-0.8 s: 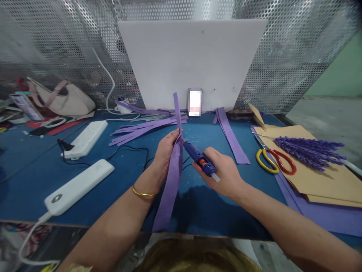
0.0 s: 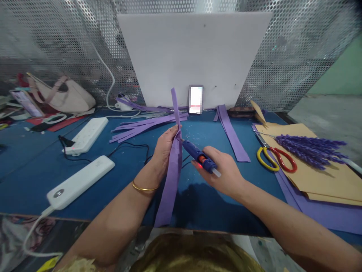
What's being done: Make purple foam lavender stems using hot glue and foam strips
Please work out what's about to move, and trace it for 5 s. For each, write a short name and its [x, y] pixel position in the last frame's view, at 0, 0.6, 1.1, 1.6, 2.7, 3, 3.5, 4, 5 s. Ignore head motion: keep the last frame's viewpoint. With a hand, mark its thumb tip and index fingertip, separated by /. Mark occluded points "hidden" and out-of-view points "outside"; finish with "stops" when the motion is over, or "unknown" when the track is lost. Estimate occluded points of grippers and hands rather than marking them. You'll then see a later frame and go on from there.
blue hot glue gun: [200, 156] [201, 156] [201, 155] [211, 139] hidden hidden [216, 136] stops
long purple foam strip: [175, 153] [175, 152] [175, 152] [174, 150] [184, 131] [197, 135] [204, 135] [201, 141] [204, 143]
left hand: [182, 124]/[181, 128] [181, 123]/[178, 129] [180, 122]/[177, 127] [180, 122]/[179, 127] [192, 132]/[186, 133] [199, 136]/[193, 135] [202, 141]/[197, 144] [197, 143]/[200, 143] [200, 144]/[201, 143]
right hand: [195, 162]/[207, 165] [195, 162]/[207, 166] [194, 163]/[205, 167] [205, 137]/[203, 147] [209, 145]/[219, 121] [204, 144]/[212, 141] [211, 138]/[217, 141] [207, 143]/[213, 145] [208, 142]/[212, 136]

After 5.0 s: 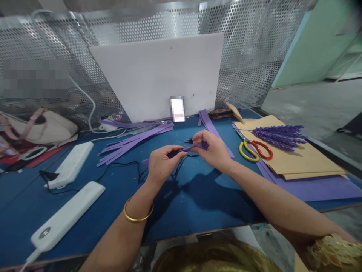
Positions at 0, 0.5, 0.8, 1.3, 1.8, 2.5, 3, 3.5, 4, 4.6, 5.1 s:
left hand: [185, 152]/[185, 150] [184, 150]/[185, 150] [184, 151]/[186, 151] [186, 152]/[186, 153] [186, 151]/[187, 152] [176, 143]/[174, 145] [172, 142]/[175, 148] [178, 145]/[180, 150] [185, 152]/[185, 152] [183, 153]/[184, 154] [186, 153]/[187, 155]
right hand: [192, 148]/[194, 142] [192, 149]/[193, 143] [192, 150]/[192, 144] [191, 151]/[192, 146] [190, 152]/[191, 146] [196, 146]/[196, 140] [195, 146]/[196, 141] [195, 147]/[196, 141] [193, 149]/[194, 144] [190, 152]/[191, 147] [189, 154]/[190, 148]

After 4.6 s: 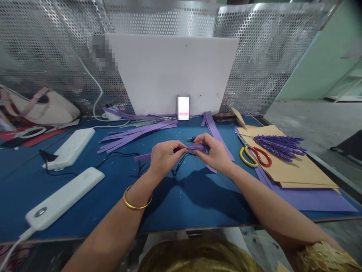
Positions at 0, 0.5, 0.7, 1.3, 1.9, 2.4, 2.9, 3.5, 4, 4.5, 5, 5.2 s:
long purple foam strip: [191, 149] [193, 150] [193, 149] [194, 144] [194, 141] [191, 141] [192, 143] [190, 143] [190, 140] [190, 144] [190, 146] [191, 148]
left hand: [187, 149]/[188, 150] [190, 150]/[190, 152] [190, 149]/[191, 151] [182, 143]/[182, 147] [185, 143]/[185, 143] [162, 130]/[164, 142] [182, 142]/[181, 147] [176, 138]/[175, 145] [159, 130]/[160, 143] [181, 140]/[179, 147] [185, 143]/[183, 147] [187, 145]/[186, 148]
right hand: [194, 150]/[195, 145] [193, 151]/[194, 146] [192, 151]/[194, 146] [206, 138]/[208, 133] [204, 140]/[206, 135] [204, 139]/[206, 135] [202, 142]/[204, 137] [199, 145]/[200, 141] [203, 141]/[204, 136] [199, 144]/[201, 140] [199, 145]/[200, 140] [197, 146]/[198, 142]

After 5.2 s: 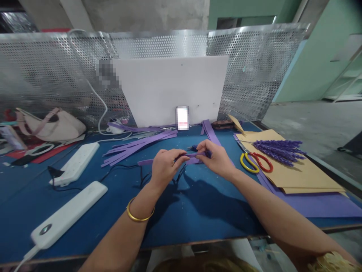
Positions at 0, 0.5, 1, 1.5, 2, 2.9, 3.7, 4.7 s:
long purple foam strip: [191, 157] [190, 155] [190, 155] [190, 157] [190, 156] [191, 151] [190, 150] [188, 135]
left hand: [187, 155]/[187, 157] [183, 154]/[184, 155] [184, 153]/[184, 155] [186, 156]/[187, 158] [187, 157]/[188, 159] [184, 156]/[186, 158] [182, 155]/[183, 158] [164, 139]/[163, 143]
right hand: [197, 155]/[198, 151] [197, 160]/[195, 152] [193, 160]/[195, 155] [192, 158]/[192, 159] [193, 157]/[192, 158] [198, 151]/[198, 154] [203, 145]/[204, 149] [214, 134]/[214, 138]

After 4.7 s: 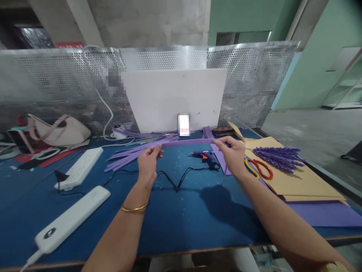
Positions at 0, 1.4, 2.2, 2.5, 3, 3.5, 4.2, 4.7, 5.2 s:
blue hot glue gun: [205, 157] [208, 143] [202, 150] [191, 167] stops
long purple foam strip: [189, 142] [180, 167] [176, 165] [173, 165] stops
left hand: [167, 145]/[165, 149] [179, 151]/[177, 153] [176, 150]/[174, 152] [175, 149]/[172, 152] stops
right hand: [214, 141]/[215, 145] [211, 150]/[211, 150] [200, 156]/[199, 155] [191, 174]/[194, 170] [190, 175]/[194, 173] [189, 175]/[193, 172] [189, 175]/[193, 173] stops

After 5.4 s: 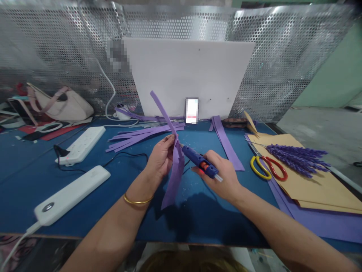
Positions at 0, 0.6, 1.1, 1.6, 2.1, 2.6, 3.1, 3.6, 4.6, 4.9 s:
blue hot glue gun: [200, 162] [200, 162] [200, 163] [199, 164] [198, 163] [211, 146] [215, 146] [206, 143] stops
long purple foam strip: [178, 150] [176, 149] [174, 149] [173, 148] [173, 148] [174, 146] [176, 150] [182, 149] [186, 143] [195, 144]
left hand: [179, 134]/[176, 137] [176, 132]/[173, 135] [174, 130]/[171, 135] [171, 130]/[168, 133] [169, 131]/[168, 133] [171, 130]/[169, 133] [176, 132]/[173, 134] [180, 134]/[175, 135] [192, 143]/[186, 143] [197, 148]/[192, 153]
right hand: [195, 166]/[204, 168] [195, 167]/[204, 168] [195, 169]/[205, 169] [195, 168]/[205, 171] [193, 169]/[205, 171] [205, 144]/[204, 152] [214, 148]/[211, 145] [208, 151]/[210, 143] [203, 150]/[210, 151] [209, 147]/[214, 151]

